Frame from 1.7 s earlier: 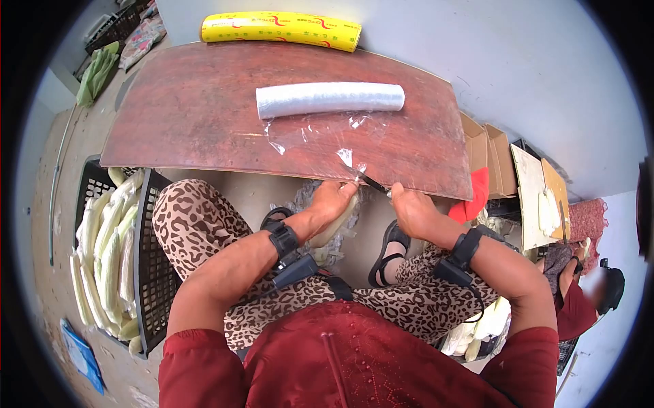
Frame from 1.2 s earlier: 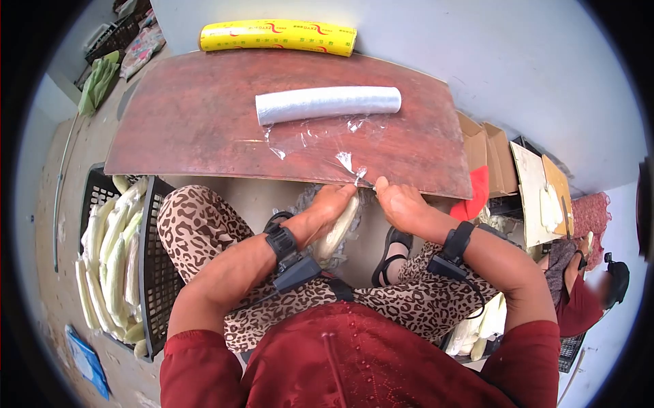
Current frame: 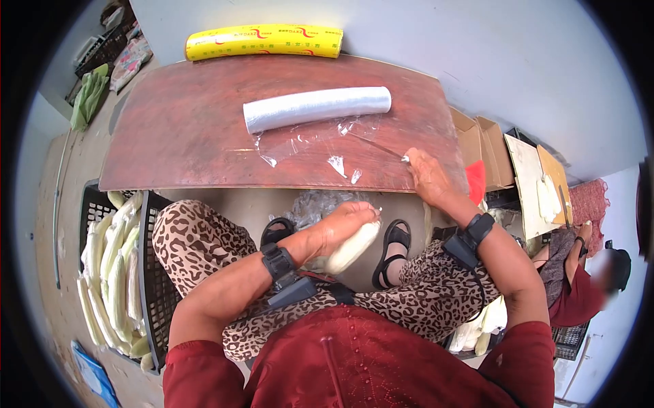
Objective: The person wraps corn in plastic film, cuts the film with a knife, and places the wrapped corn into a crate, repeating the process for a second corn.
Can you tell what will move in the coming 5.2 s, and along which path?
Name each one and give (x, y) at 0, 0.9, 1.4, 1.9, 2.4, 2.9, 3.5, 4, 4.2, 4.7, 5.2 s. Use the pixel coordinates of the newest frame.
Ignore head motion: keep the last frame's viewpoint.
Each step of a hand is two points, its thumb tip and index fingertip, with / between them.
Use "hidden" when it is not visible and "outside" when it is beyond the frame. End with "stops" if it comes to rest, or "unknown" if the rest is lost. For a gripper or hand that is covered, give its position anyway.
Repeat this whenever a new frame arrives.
husked corn cob: (354, 245) (375, 224) (391, 218) (403, 211) (396, 208) (389, 208) (404, 201) (562, 231) (583, 274) (524, 324) (511, 345)
knife with orange handle: (393, 154) (420, 170) stops
left hand: (376, 213)/(377, 223) (371, 159)/(395, 194) (389, 168)/(404, 186) (394, 203)/(397, 183) (397, 202)/(387, 179) (400, 208)/(390, 189) (401, 174)/(395, 168) (389, 181)/(385, 179) (374, 179)/(370, 181) (362, 176)/(358, 179) (361, 179)/(359, 182)
right hand: (413, 167)/(413, 162) (386, 186)/(376, 186) (388, 172)/(389, 177) (400, 166)/(402, 173) (402, 166)/(405, 172) (392, 169)/(394, 175) (384, 204)/(388, 154) (539, 198)/(548, 156) (548, 241)/(559, 218) (500, 319)/(514, 303) (504, 336)/(511, 337)

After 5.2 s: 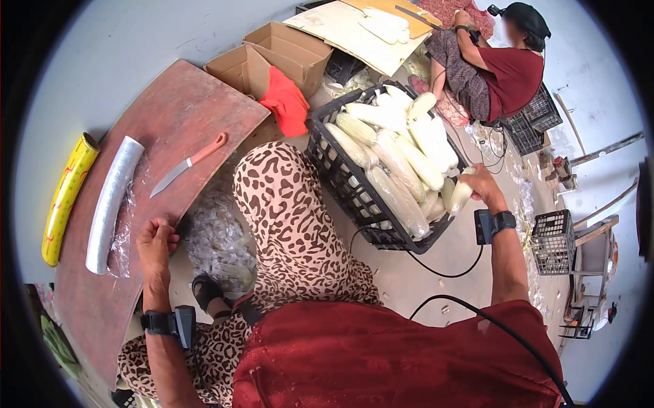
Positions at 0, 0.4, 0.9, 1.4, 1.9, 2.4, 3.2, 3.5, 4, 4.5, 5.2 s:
husked corn cob: (462, 192) (442, 211) (439, 222) (439, 222) hidden hidden hidden hidden hidden hidden hidden
husked corn cob: hidden hidden hidden hidden (377, 26) (377, 26) (378, 30) (369, 33) (235, 71) (110, 168) (80, 243)
left hand: (164, 220)/(167, 223) (164, 217)/(167, 220) (166, 217)/(169, 220) (151, 243)/(154, 241) (178, 232)/(171, 220) (177, 228)/(169, 223) (175, 224)/(168, 220) (171, 224)/(169, 221) (170, 227)/(170, 222) (136, 235)/(127, 241) (93, 267)/(89, 257)
right hand: (458, 178)/(470, 168) (439, 198)/(450, 182) (430, 170)/(439, 155) (252, 109)/(257, 96) (300, 72)/(303, 58) (372, 41)/(385, 26) (379, 41)/(396, 34) (371, 37)/(380, 43) (247, 50)/(245, 48) (93, 160)/(97, 144) (143, 249)/(125, 235)

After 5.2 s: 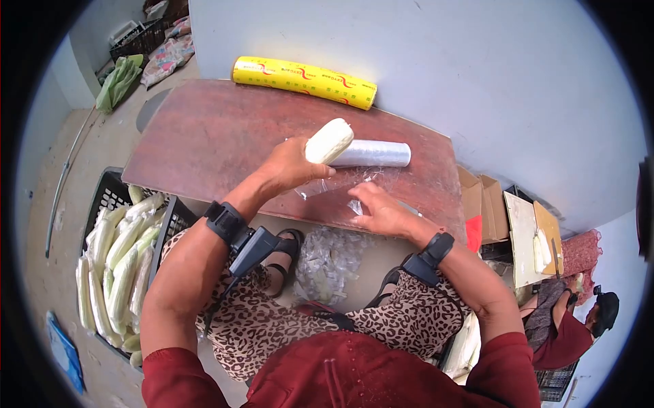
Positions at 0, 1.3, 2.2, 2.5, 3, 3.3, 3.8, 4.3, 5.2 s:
husked corn cob: (328, 142) (317, 215) (306, 222) (311, 236) (344, 183) (351, 153) (369, 152) (355, 160) (345, 179)
roll of clear plastic film: (360, 153) (360, 153) (351, 158) (353, 154) (386, 149) stops
left hand: (330, 175)/(320, 157) (298, 226)/(307, 203) (284, 231)/(294, 210) (287, 243)/(298, 223) (343, 212)/(341, 189) (371, 147)/(368, 154) (317, 195)/(307, 184) (303, 195)/(302, 191) (304, 201)/(304, 198)
right hand: (353, 217)/(351, 192) (400, 185)/(401, 185) (393, 172)/(395, 156) (388, 169)/(388, 152) (376, 173)/(375, 154) (355, 181)/(350, 151) (391, 168)/(387, 144) (380, 168)/(372, 152) (367, 181)/(357, 168)

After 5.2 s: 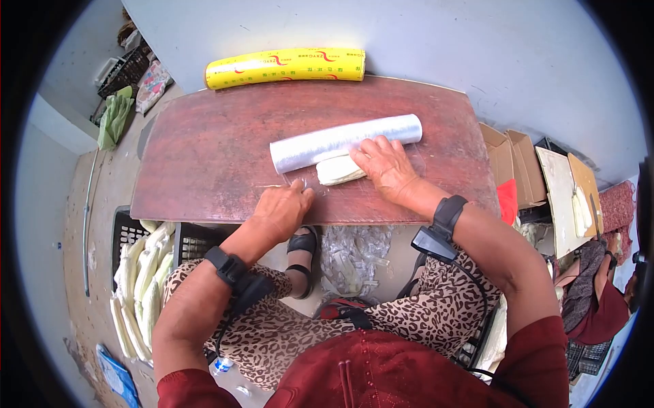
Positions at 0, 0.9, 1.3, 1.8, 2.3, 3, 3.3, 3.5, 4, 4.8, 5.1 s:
husked corn cob: (344, 168) (348, 165) (348, 164) (346, 161) (340, 165) (325, 186) (338, 187) (337, 187) (336, 188) (350, 179) (350, 176)
roll of clear plastic film: (345, 141) (345, 141) (345, 141) (345, 141) (345, 141) (345, 141) (345, 141) (345, 141) (345, 141) (345, 141) (343, 127)
left hand: (300, 203)/(300, 201) (326, 195)/(335, 166) (319, 197)/(318, 192) (314, 178)/(313, 176) (314, 172)/(313, 170) (280, 166)/(282, 165) (330, 186)/(335, 162) (334, 209)/(334, 163) (325, 203)/(331, 172) (327, 191)/(330, 171) (326, 184)/(330, 163)
right hand: (368, 167)/(354, 154) (370, 167)/(355, 150) (372, 168)/(357, 148) (365, 183)/(357, 147) (357, 167)/(355, 159) (344, 186)/(340, 180) (344, 187)/(338, 178) (346, 188)/(341, 178) (348, 187)/(341, 173) (359, 138)/(354, 134) (365, 119)/(362, 111)

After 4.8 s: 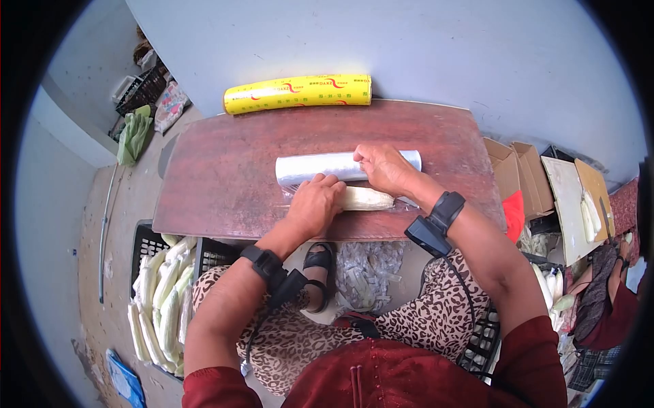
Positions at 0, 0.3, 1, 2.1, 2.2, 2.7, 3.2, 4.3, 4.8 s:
husked corn cob: (358, 199) (357, 196) (345, 197) (355, 193) (356, 191) (355, 192) (348, 203) (343, 203) (336, 201)
left hand: (337, 210)/(339, 192) (336, 203)/(340, 184) (336, 191)/(336, 188) (343, 214)/(340, 182) (340, 211)/(334, 181) (337, 209)/(333, 185) (330, 218)/(331, 191) (329, 219)/(327, 199) (304, 220)/(298, 204)
right hand: (365, 161)/(360, 158) (369, 144)/(367, 136) (359, 211)/(357, 190) (373, 207)/(370, 188) (383, 202)/(382, 188) (378, 197)/(373, 180) (362, 187)/(361, 188) (352, 213)/(345, 183) (355, 215)/(353, 194)

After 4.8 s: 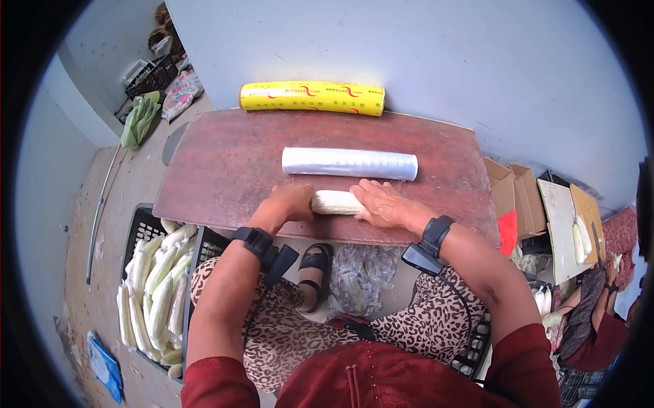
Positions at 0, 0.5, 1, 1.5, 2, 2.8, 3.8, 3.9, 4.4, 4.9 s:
husked corn cob: (342, 203) (345, 199) (345, 199) (346, 198) (358, 195) stops
knife with orange handle: hidden hidden hidden hidden hidden (437, 220) (376, 171) (359, 170) (335, 160) (337, 171)
left hand: (310, 219)/(305, 203) (276, 197)/(278, 195) (283, 201)/(286, 200) (299, 166)/(299, 156) (343, 206)/(347, 184) (337, 206)/(345, 186) stops
right hand: (359, 218)/(359, 198) (362, 213)/(359, 194) (361, 213)/(358, 193) (367, 214)/(356, 190) (379, 205)/(371, 188) (441, 229)/(447, 214) (396, 187)/(392, 179) (379, 184)/(379, 178) (361, 170)/(359, 166) (357, 173)/(356, 171)

